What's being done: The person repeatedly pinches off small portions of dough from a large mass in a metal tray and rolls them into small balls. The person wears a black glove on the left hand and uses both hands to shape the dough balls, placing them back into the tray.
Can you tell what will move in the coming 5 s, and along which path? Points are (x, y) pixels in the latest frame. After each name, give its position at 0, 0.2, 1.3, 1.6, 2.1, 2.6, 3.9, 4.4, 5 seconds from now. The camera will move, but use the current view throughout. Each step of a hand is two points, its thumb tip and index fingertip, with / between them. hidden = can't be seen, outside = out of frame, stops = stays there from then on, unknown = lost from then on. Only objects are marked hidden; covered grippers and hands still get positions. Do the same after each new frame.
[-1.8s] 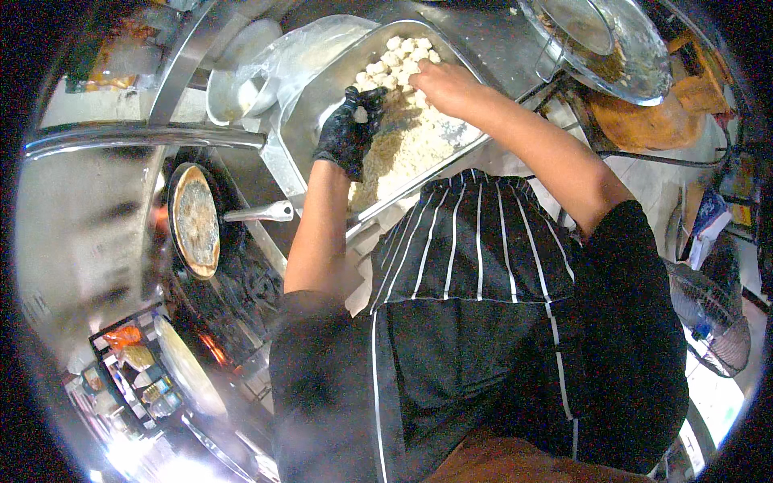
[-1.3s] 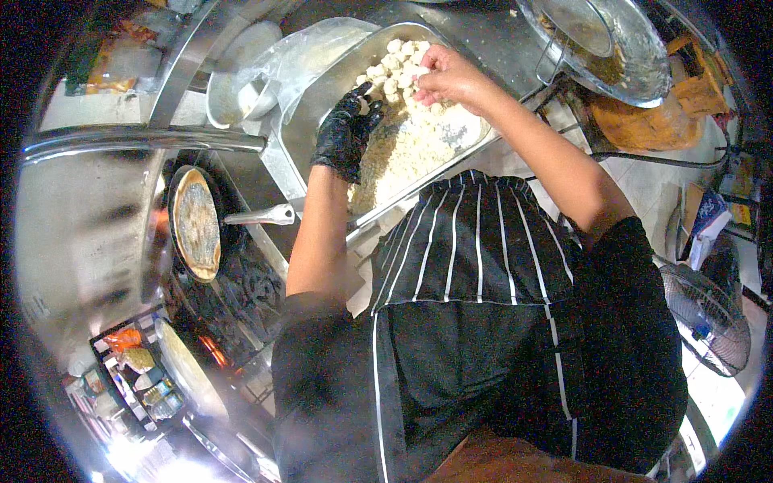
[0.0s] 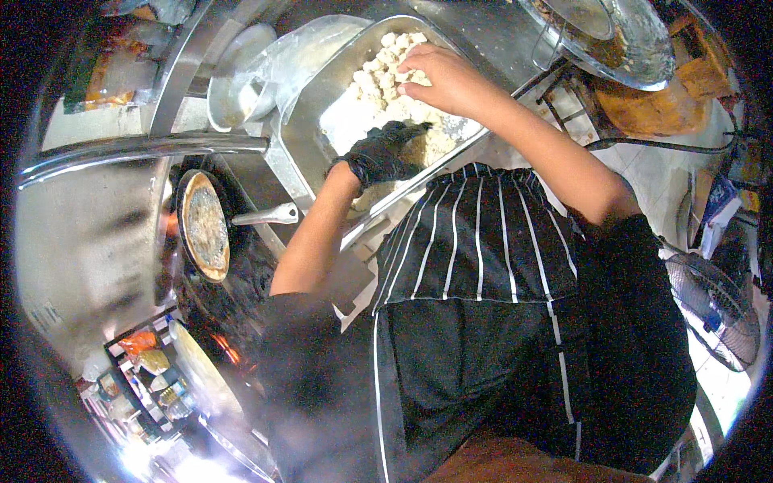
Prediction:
left hand: (413, 160)/(421, 134) (398, 157)/(404, 140) (371, 172)/(373, 124) (324, 119)/(322, 106) (403, 178)/(403, 150) (420, 161)/(411, 150) (381, 166)/(374, 164) (386, 141)/(382, 142) (401, 127)/(397, 127)
right hand: (405, 89)/(403, 70) (419, 90)/(425, 85) (424, 94)/(441, 92) (426, 94)/(439, 91) (429, 87)/(435, 83) (442, 96)/(442, 86) (410, 93)/(414, 96) (412, 97)/(418, 92) (413, 91)/(419, 87)

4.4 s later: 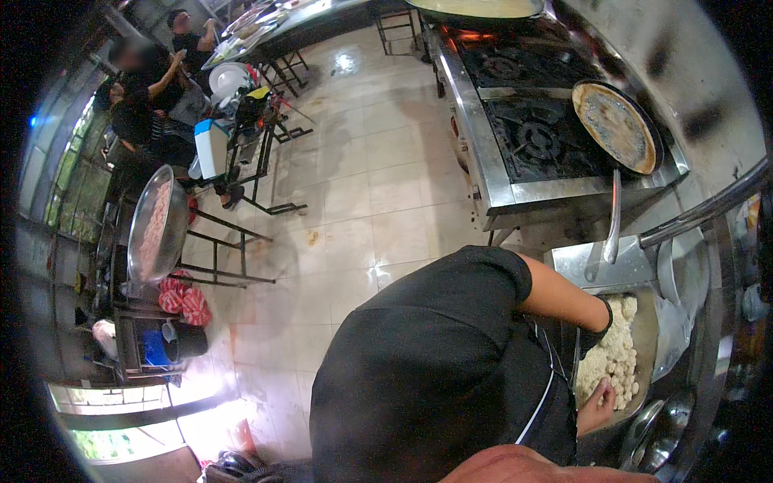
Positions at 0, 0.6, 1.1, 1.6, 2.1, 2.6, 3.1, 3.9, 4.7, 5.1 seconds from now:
left hand: (593, 343)/(593, 338) (591, 355)/(591, 350) (597, 352)/(602, 350) (605, 348)/(623, 343) (632, 407)/(643, 396) (651, 409)/(657, 407) (659, 437)/(675, 420) (670, 294)/(692, 243) (371, 260)/(373, 256) (539, 276)/(545, 275)
right hand: (605, 381)/(603, 383) (606, 382)/(603, 384) (607, 381)/(603, 383) (607, 387)/(613, 381) (650, 409)/(656, 390) (666, 416)/(673, 395) (671, 439)/(682, 415) (622, 391)/(646, 389) (568, 399)/(599, 395) (584, 472)/(592, 471)

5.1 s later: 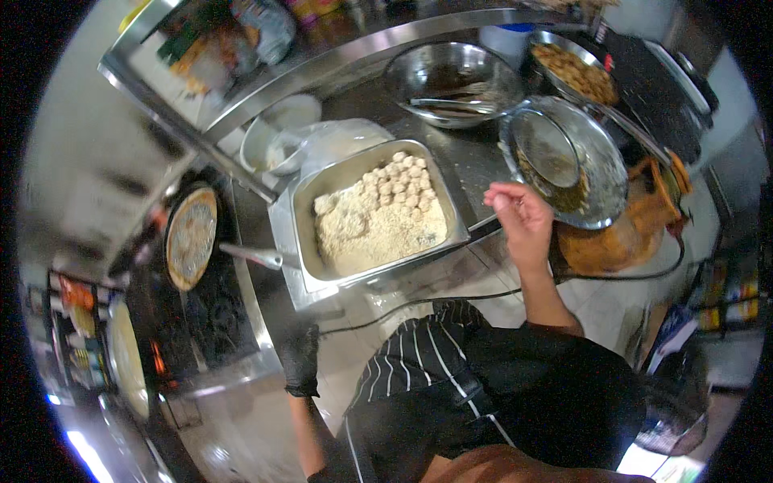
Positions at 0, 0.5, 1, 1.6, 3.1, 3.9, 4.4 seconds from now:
round wire mesh strainer: (546, 147) (559, 149) (578, 120) (155, 238) (160, 236) (155, 240) (161, 228)
left hand: (315, 329)/(314, 321) (523, 199)/(514, 157) (503, 185)/(514, 157) (165, 320)/(151, 293) (169, 284)/(162, 274) (149, 277)/(154, 285) (166, 267)/(166, 267)
right hand: (492, 205)/(491, 191) (575, 256)/(573, 251) (581, 248)/(580, 243) (427, 220)/(426, 209) (325, 307)/(321, 299) (326, 313)/(325, 306) (342, 316)/(341, 312)

